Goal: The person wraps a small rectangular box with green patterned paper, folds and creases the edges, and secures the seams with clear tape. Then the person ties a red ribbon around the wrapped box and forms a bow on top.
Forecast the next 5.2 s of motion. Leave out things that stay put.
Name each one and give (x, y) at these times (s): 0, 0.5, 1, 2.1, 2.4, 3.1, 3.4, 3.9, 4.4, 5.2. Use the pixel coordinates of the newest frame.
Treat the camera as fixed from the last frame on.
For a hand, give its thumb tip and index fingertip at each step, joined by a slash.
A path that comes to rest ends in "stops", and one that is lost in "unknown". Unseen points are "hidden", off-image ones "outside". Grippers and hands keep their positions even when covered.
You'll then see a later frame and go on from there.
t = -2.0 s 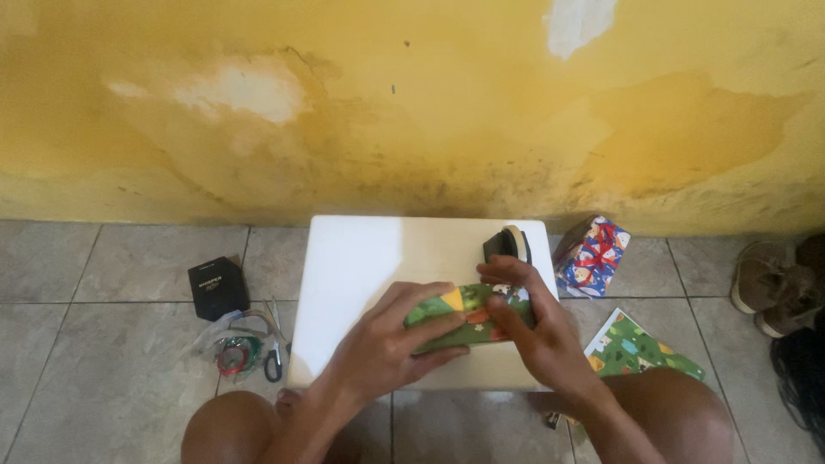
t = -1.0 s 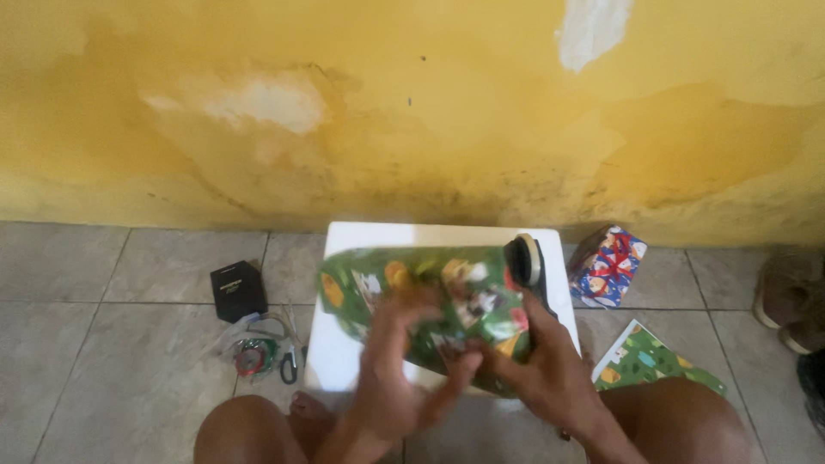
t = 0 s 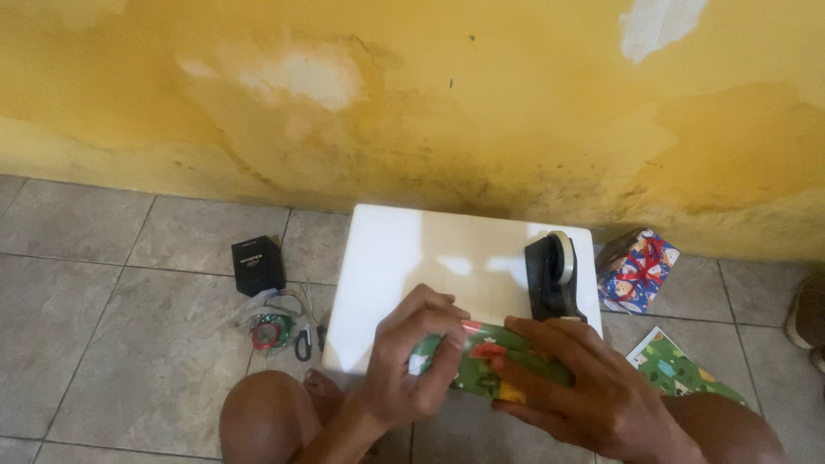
box in green patterned wrapping paper: (487, 362) (492, 359) (476, 378) (462, 303) (476, 369) (485, 452) (491, 457) (493, 457) (497, 451) outside
left hand: (462, 339)/(466, 335) (483, 393)/(481, 333) (470, 354)/(462, 318) (463, 337)/(439, 296) (458, 358)/(450, 332) (450, 402)/(454, 391) (450, 403)/(453, 392) (447, 412)/(442, 406) (452, 411)/(450, 400) outside/(426, 425)
right hand: (504, 409)/(501, 362) (513, 390)/(511, 342) (509, 353)/(498, 318) (571, 349)/(573, 346) (622, 323)/(610, 301) (475, 402)/(461, 367) (461, 415)/(464, 370) (494, 391)/(494, 410) (502, 410)/(489, 403) (486, 455)/(504, 435)

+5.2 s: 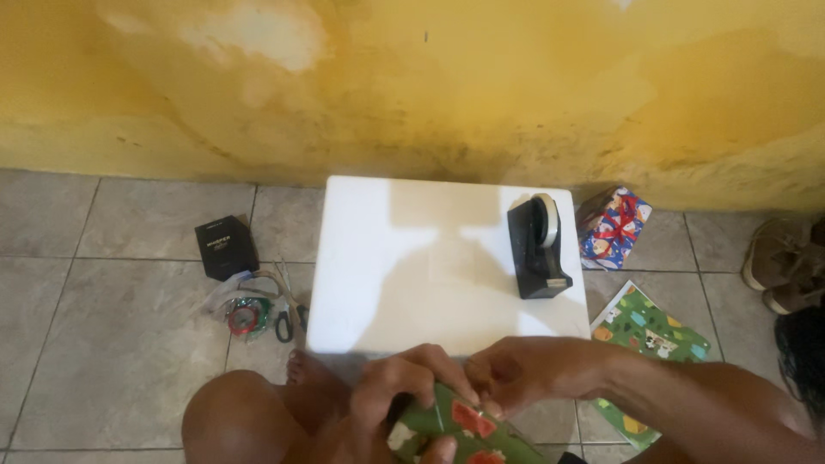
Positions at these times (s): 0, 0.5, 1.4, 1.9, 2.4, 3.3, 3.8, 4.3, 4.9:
box in green patterned wrapping paper: (467, 436) (424, 306) (408, 274) (462, 341) (459, 359) (473, 344) (464, 306) (478, 257) (505, 265)
left hand: (455, 441)/(433, 399) (379, 307)/(380, 274) (403, 308)/(384, 241) (440, 346)/(435, 219) (459, 341)/(468, 252) (441, 310)/(456, 252) (418, 242)/(423, 203) (334, 204)/(395, 194) (430, 242)/(413, 228)
right hand: (489, 418)/(505, 397) (565, 270)/(559, 268) (557, 300)/(560, 292) (620, 295)/(592, 232) (523, 366)/(501, 312) (502, 337)/(481, 309) (511, 286)/(479, 263) (603, 263)/(605, 219) (544, 244)/(554, 253)

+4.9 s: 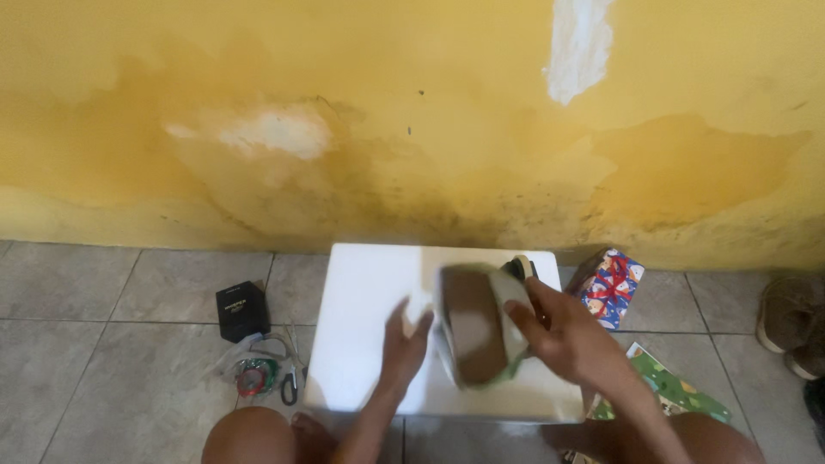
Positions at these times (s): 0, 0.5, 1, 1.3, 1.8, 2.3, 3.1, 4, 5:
box in green patterned wrapping paper: (477, 325) (493, 380) (494, 368) (496, 343) (509, 342) (490, 340) (472, 334) (471, 332) (471, 342)
left hand: (419, 305)/(405, 292) (485, 434)/(489, 401) (475, 415)/(470, 418) (480, 387)/(482, 385) (467, 375)/(442, 254) (472, 384)/(446, 311) (457, 361)/(407, 297) (466, 365)/(423, 296) (463, 339)/(391, 296)
right hand: (508, 305)/(522, 314) (502, 338)/(516, 341) (506, 337)/(515, 333) (535, 329)/(529, 313) (520, 390)/(561, 327) (511, 377)/(519, 328) (492, 369)/(509, 321) (482, 347)/(493, 321) (489, 336)/(489, 333)

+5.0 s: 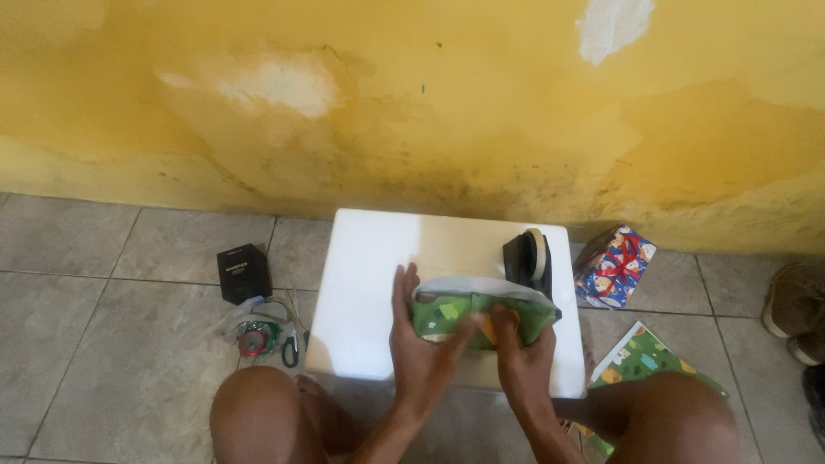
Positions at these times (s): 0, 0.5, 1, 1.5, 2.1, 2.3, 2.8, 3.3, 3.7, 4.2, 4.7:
left hand: (474, 312)/(400, 265) (426, 296)/(404, 263) (495, 363)/(497, 323) (486, 350)/(475, 307) (489, 349)/(475, 307) (483, 349)/(467, 321) (420, 311)/(405, 280) (422, 290)/(412, 262) (444, 298)/(398, 264) (460, 299)/(412, 260) (445, 299)/(414, 266)
right hand: (500, 310)/(499, 307) (510, 306)/(499, 309) (507, 308)/(496, 310) (509, 306)/(496, 309) (502, 308)/(491, 306) (506, 305)/(496, 301) (502, 301)/(497, 296) (504, 304)/(502, 299) (507, 302)/(500, 298) (484, 343)/(489, 320) (489, 304)/(510, 286)

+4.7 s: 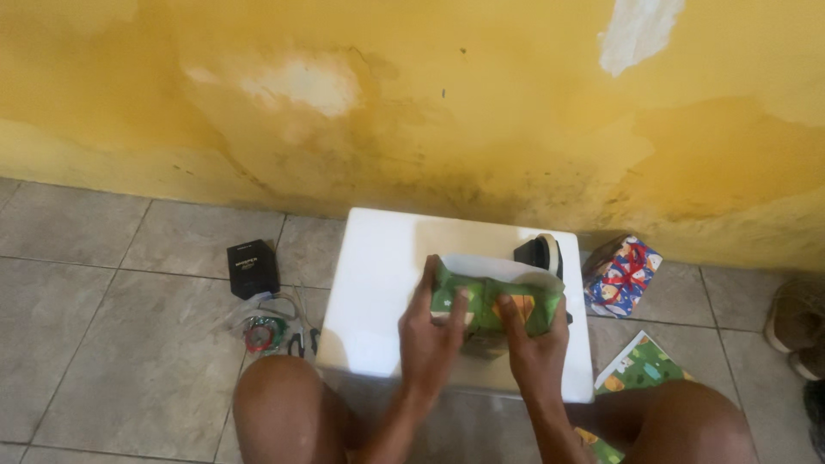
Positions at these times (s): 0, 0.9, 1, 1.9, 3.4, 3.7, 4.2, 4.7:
box in green patterned wrapping paper: (496, 302) (490, 297) (488, 296) (488, 299) (479, 301) stops
left hand: (461, 294)/(430, 262) (509, 345)/(511, 315) (512, 348)/(511, 313) (510, 345)/(513, 309) (528, 347)/(512, 299) (521, 347)/(514, 294) (523, 352)/(504, 300) (523, 357)/(507, 304)
right hand: (503, 300)/(523, 284) (509, 303)/(517, 287) (515, 304)/(514, 295) (546, 304)/(555, 280) (527, 332)/(526, 304) (521, 341)/(519, 313) (519, 300)/(516, 277) (508, 293)/(498, 307)

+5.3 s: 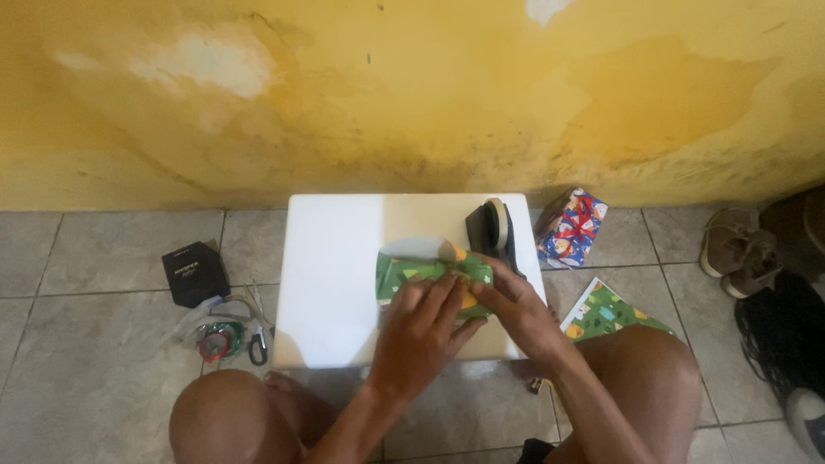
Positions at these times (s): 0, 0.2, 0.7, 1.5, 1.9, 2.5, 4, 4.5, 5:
box in green patterned wrapping paper: (434, 278) (437, 279) (445, 283) (446, 284) (446, 285) (442, 289) (437, 295) (440, 305) (437, 303)
left hand: (483, 324)/(458, 278) (481, 326)/(460, 281) (397, 285)/(384, 261) (399, 285)/(376, 244) (405, 283)/(381, 249) (424, 277)/(422, 269) (425, 283)/(430, 265) (424, 292)/(439, 279) (429, 288)/(439, 274)
right hand: (476, 282)/(465, 259) (470, 286)/(465, 259) (472, 278)/(464, 263) (468, 286)/(463, 269) (457, 279)/(454, 277) (451, 282)/(456, 284) (468, 286)/(462, 262) (470, 293)/(457, 277) (468, 290)/(453, 273)

